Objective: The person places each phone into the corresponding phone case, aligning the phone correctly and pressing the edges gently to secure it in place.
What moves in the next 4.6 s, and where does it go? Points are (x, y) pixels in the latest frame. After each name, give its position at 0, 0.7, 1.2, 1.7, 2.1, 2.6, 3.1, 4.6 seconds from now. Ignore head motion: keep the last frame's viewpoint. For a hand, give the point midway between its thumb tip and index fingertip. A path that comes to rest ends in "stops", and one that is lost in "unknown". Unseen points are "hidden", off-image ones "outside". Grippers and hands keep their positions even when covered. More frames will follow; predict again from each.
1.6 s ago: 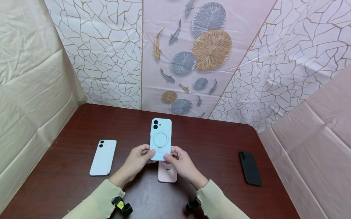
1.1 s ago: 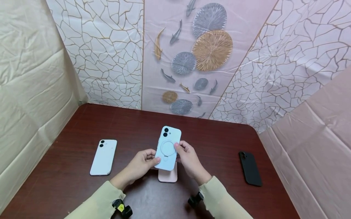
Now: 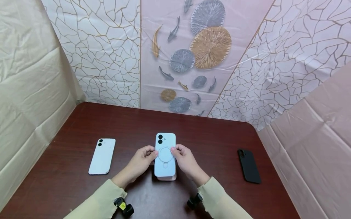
phone in light blue case: (165, 155) (175, 153) (196, 159) (200, 161) stops
left hand: (163, 153) (161, 147) (138, 145) (115, 148) (107, 154) stops
right hand: (174, 149) (184, 145) (203, 151) (206, 156) (206, 159) (206, 160) (206, 163) (250, 158)

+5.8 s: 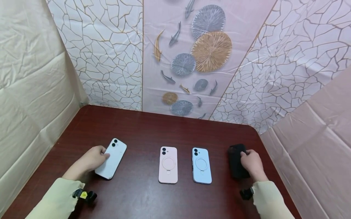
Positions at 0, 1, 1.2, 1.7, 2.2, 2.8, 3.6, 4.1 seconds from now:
white phone: (111, 159) (149, 157) (149, 157) (148, 157) (147, 157) hidden hidden hidden
black phone case: (238, 161) (165, 156) (162, 157) (160, 157) (159, 157) (156, 159) (154, 163) (153, 164)
left hand: (112, 155) (151, 153) (153, 153) (154, 152) (154, 150) (155, 150) (158, 156) (156, 151)
right hand: (246, 151) (174, 146) (171, 148) (170, 148) stops

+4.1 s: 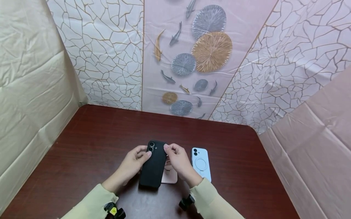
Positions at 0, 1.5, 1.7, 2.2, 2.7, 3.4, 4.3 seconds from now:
black phone case: (153, 164) (148, 165) (146, 165) (144, 160) (150, 150) (152, 151) (138, 159)
left hand: (156, 151) (148, 148) (147, 147) (141, 143) (151, 155) (152, 156) (137, 155)
right hand: (168, 148) (160, 157) (159, 158) (154, 166) (160, 158) (163, 151) (149, 160)

